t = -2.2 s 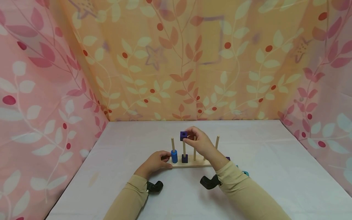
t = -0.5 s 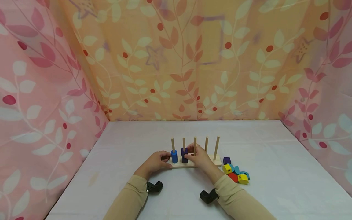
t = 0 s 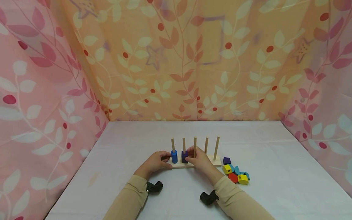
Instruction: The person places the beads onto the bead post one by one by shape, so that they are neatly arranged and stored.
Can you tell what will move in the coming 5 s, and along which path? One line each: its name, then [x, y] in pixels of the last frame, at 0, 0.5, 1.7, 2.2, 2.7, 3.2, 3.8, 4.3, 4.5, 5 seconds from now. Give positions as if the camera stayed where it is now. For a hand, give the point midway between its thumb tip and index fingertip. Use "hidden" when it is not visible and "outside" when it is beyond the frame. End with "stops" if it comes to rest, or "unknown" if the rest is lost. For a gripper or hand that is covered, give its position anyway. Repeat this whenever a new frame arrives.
purple square bead: [227, 161] [227, 161] [227, 161] [226, 161] [226, 159] [227, 159] [228, 145] [224, 132] [222, 129] [202, 131]
right hand: [186, 156] [190, 153] [226, 156] [225, 162] [226, 161] [227, 159] [227, 147] [224, 133] [222, 129] [202, 133]

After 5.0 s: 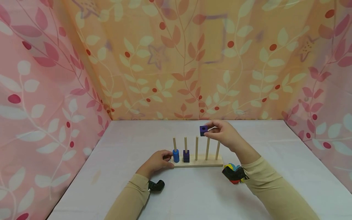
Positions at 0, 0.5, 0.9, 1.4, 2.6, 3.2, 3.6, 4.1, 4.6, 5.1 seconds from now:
purple square bead: [203, 130] [188, 132] [186, 133] [185, 139] [186, 149] stops
right hand: [204, 132] [186, 133] [185, 134] [185, 136] [186, 150] [189, 150] [195, 151] [212, 155] [227, 164] [229, 170]

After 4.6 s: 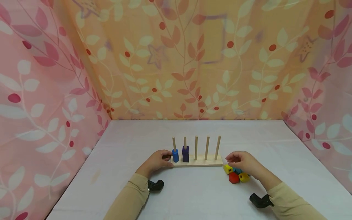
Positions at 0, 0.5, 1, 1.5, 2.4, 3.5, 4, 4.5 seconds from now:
yellow pentagon bead: [228, 169] [227, 171] [227, 171] [227, 174] [219, 156] [197, 132] [196, 134] [196, 141]
right hand: [227, 164] [229, 170] [228, 170] [226, 173] [219, 158] [197, 132] [197, 135] [198, 139]

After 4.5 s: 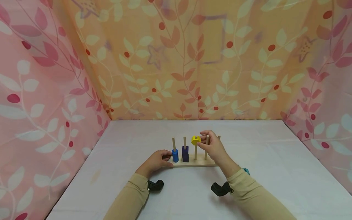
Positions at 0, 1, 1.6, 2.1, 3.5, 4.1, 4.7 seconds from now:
yellow pentagon bead: [196, 141] [195, 154] [196, 158] stops
yellow pentagon bead: [243, 177] [243, 177] [243, 177] [243, 177] [244, 173] [228, 146] [204, 133]
right hand: [198, 139] [198, 155] [201, 153] [225, 157] [243, 174] [228, 147] [204, 135]

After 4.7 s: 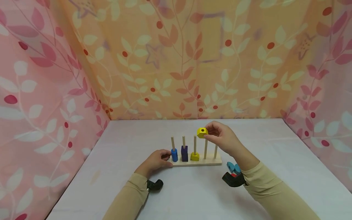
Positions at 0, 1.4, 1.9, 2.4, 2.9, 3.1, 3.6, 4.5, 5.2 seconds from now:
yellow pentagon bead: [202, 133] [195, 136] [195, 141] [195, 149] [195, 152] stops
right hand: [203, 134] [196, 136] [197, 141] [197, 150] [198, 151] [201, 151] [222, 163] [235, 180] [233, 182]

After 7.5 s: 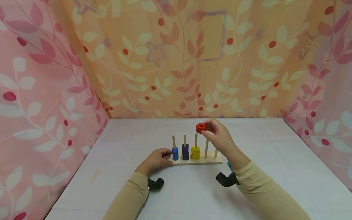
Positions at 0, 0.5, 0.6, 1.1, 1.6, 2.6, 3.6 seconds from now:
red hexagon bead: [201, 128] [197, 130] [197, 131] [196, 136] [196, 140] [196, 145] [196, 145]
right hand: [201, 129] [197, 130] [197, 130] [198, 133] [197, 141] [201, 143] [240, 158]

